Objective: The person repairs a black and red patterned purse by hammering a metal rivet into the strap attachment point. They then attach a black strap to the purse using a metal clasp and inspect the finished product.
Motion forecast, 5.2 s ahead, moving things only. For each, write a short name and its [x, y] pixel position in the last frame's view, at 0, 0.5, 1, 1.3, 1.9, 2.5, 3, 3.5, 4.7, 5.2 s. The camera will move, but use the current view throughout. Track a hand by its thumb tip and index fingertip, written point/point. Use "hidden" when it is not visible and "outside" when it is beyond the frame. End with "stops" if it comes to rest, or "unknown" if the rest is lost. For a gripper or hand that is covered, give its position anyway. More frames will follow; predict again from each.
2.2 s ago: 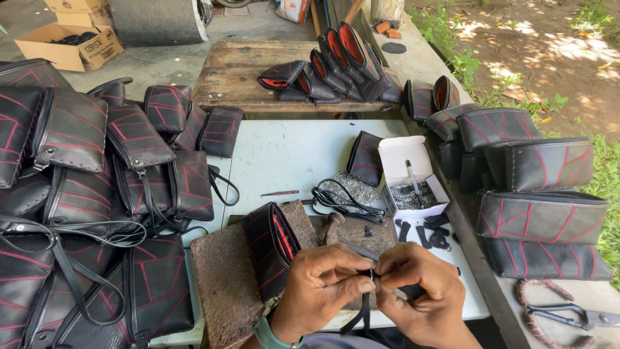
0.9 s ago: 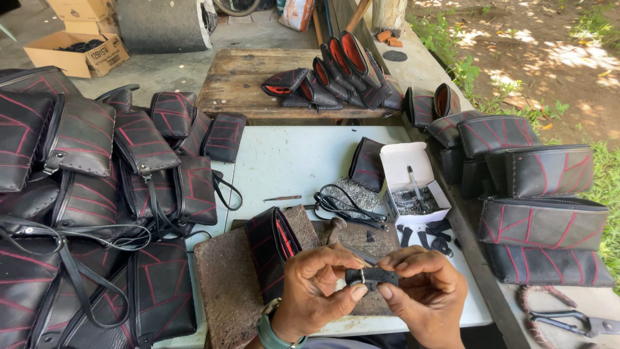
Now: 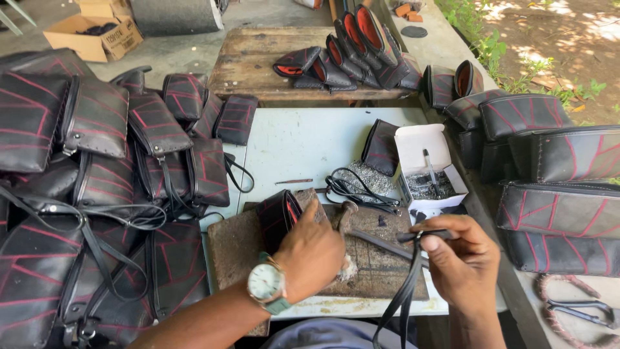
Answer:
black pouch with red stitching and red lining: [279, 218] [312, 192] [331, 211] [330, 216] [327, 217] [322, 219] [320, 229] [322, 217] [333, 210] [327, 214]
black wrist strap with metal ring and tab: [407, 286] [397, 265] [353, 278] [353, 292] [358, 298] [349, 295] [319, 287] [343, 298] [367, 295] [359, 290]
left hand: [346, 265]/[325, 260] [301, 204]/[294, 207] [317, 225]/[322, 229] [330, 236]/[331, 243] [331, 239]/[334, 245] [336, 245]/[339, 247] [318, 247]/[314, 255] [345, 229]/[343, 235] [327, 224]/[334, 223] [334, 235]/[341, 237]
right hand: [428, 241]/[434, 225] [402, 221]/[401, 216] [354, 242]/[358, 233] [346, 246]/[360, 240] [349, 251]/[363, 241] [347, 249]/[364, 242] [414, 207]/[417, 203] [360, 269]/[340, 259] [354, 247]/[354, 231] [347, 245]/[359, 234]

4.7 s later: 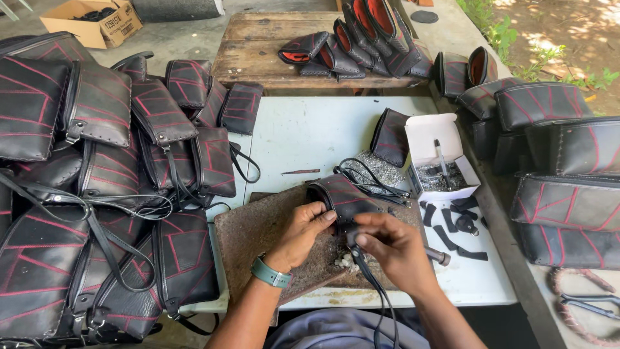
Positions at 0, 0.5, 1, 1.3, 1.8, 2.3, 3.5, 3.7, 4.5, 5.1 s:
black pouch with red stitching and red lining: [341, 201] [335, 205] [336, 207] [333, 209] [330, 211] [326, 214] [340, 188] [341, 187] [324, 186] [313, 219]
black wrist strap with metal ring and tab: [374, 286] [366, 281] [367, 284] [369, 284] [337, 279] [342, 275] [354, 260] [362, 256] [361, 258] [338, 278]
left hand: [334, 215]/[342, 214] [341, 226]/[348, 228] [343, 229]/[347, 233] [344, 234]/[345, 239] [328, 232]/[328, 232] [321, 231]/[326, 227] [341, 207]/[340, 211] [343, 211]/[344, 211] [352, 223]/[345, 224] [332, 228]/[329, 233]
right hand: [362, 238]/[362, 222] [355, 236]/[367, 225] [355, 239]/[371, 226] [355, 239]/[371, 227] [433, 178]/[438, 172] [442, 179]/[440, 175] [384, 210]/[377, 206] [370, 226]/[363, 216] [360, 230]/[383, 208] [345, 234]/[360, 213]

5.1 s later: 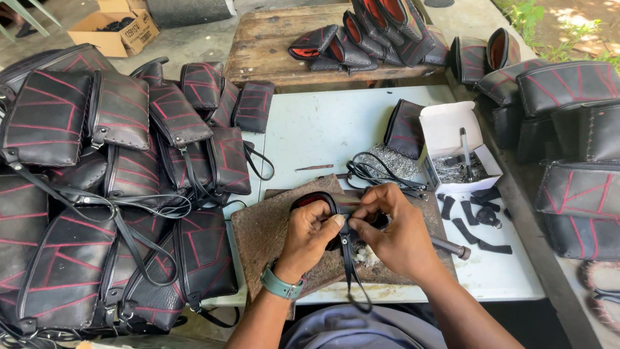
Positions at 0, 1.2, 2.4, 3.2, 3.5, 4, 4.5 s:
black pouch with red stitching and red lining: [322, 213] [305, 225] [318, 220] [325, 260] [319, 259] [328, 247] [333, 245]
black wrist strap with metal ring and tab: [350, 269] [330, 291] [334, 307] hidden hidden [324, 291] [342, 305]
left hand: [341, 221]/[339, 227] [324, 251]/[318, 258] [333, 270]/[326, 271] [319, 317]/[315, 297] [314, 319]/[312, 295] [324, 271]/[316, 278] [339, 269]/[334, 272]
right hand: [354, 226]/[368, 205] [334, 251]/[344, 233] [343, 279]/[341, 242] [328, 311]/[336, 312] [324, 314]/[332, 313] [340, 288]/[338, 269] [346, 277]/[339, 240]

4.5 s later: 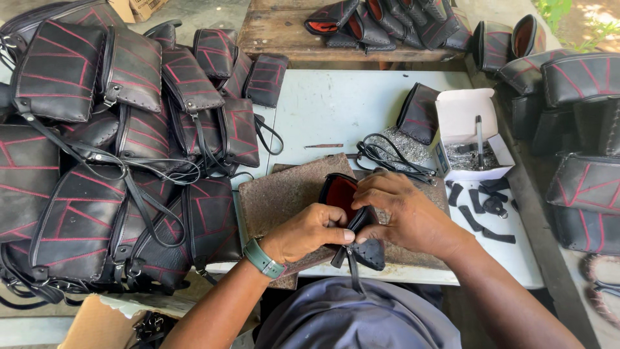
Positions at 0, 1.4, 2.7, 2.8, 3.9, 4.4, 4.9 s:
black pouch with red stitching and red lining: [349, 213] [224, 333] [267, 291] [268, 292] hidden hidden hidden
square brown stone slab: [291, 199] [290, 191] [301, 188] stops
left hand: [352, 238]/[347, 241] [227, 318]/[222, 311] [278, 260]/[278, 258] [280, 252]/[276, 248] [359, 145]/[360, 148] [355, 147]/[359, 145] [364, 101]/[361, 97]
right hand: [360, 245]/[356, 207] [307, 237]/[305, 224] [283, 296]/[278, 266] [283, 298]/[276, 266] [304, 298]/[298, 283] [310, 300]/[312, 290] [300, 278]/[293, 270]

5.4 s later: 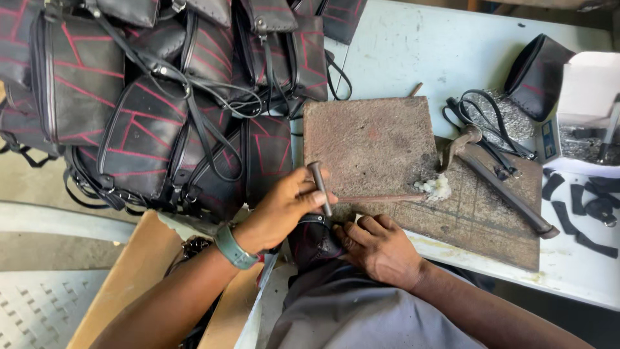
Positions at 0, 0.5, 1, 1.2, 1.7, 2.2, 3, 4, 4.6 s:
black pouch with red stitching and red lining: [313, 244] [322, 244] [319, 248] [320, 249] [316, 251] [322, 248] [325, 249] [332, 249] [335, 241]
black wrist strap with metal ring and tab: hidden hidden hidden hidden [279, 262] [279, 293] [276, 284] hidden hidden
rusty claw hammer: [494, 181] [494, 181] [494, 181] [494, 181] [494, 181] [494, 181] [494, 181] [495, 162] [407, 213]
metal rivet punch: [321, 189] [314, 195] [328, 195] [327, 196] [334, 196] [318, 208] [323, 216] [347, 226] [346, 218]
left hand: [323, 195]/[326, 182] [329, 206]/[327, 201] [334, 207]/[326, 197] [334, 208]/[327, 199] [334, 210]/[326, 195] [326, 222]/[319, 210] [331, 229]/[329, 219] [341, 233]/[346, 220] [341, 225]/[346, 213]
right hand: [346, 255]/[336, 226] [343, 254]/[333, 227] [344, 255]/[333, 228] [344, 255]/[333, 227] [344, 255]/[332, 227] [344, 255]/[336, 228] [347, 254]/[340, 231] [468, 182]/[487, 169] [440, 204]/[441, 196]

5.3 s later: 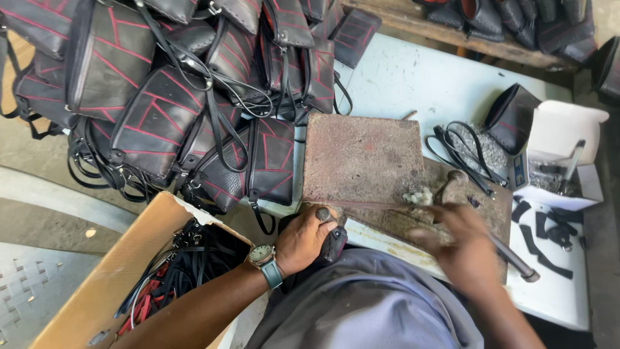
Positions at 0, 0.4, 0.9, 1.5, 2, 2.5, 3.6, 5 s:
black pouch with red stitching and red lining: [331, 244] [329, 255] [302, 266] [431, 212] [461, 208] [481, 205] [461, 204] [433, 202]
black wrist strap with metal ring and tab: hidden hidden hidden [435, 223] [497, 195] [537, 233] [512, 143] [429, 171]
metal rivet punch: [323, 215] [320, 216] [369, 178] hidden hidden [388, 178] [388, 178] hidden
left hand: [334, 223]/[331, 215] [334, 225]/[332, 217] [358, 179]/[357, 178] [421, 208]/[425, 198] [452, 201]/[463, 186] [463, 200]/[465, 194] [462, 198]/[467, 189] [420, 186]/[419, 185]
right hand: [414, 233]/[427, 209] [333, 259]/[340, 233] [321, 272]/[328, 248] [468, 211]/[471, 179] [498, 212]/[520, 174] [541, 202]/[538, 175] [483, 205]/[510, 187] [571, 173]/[565, 177]

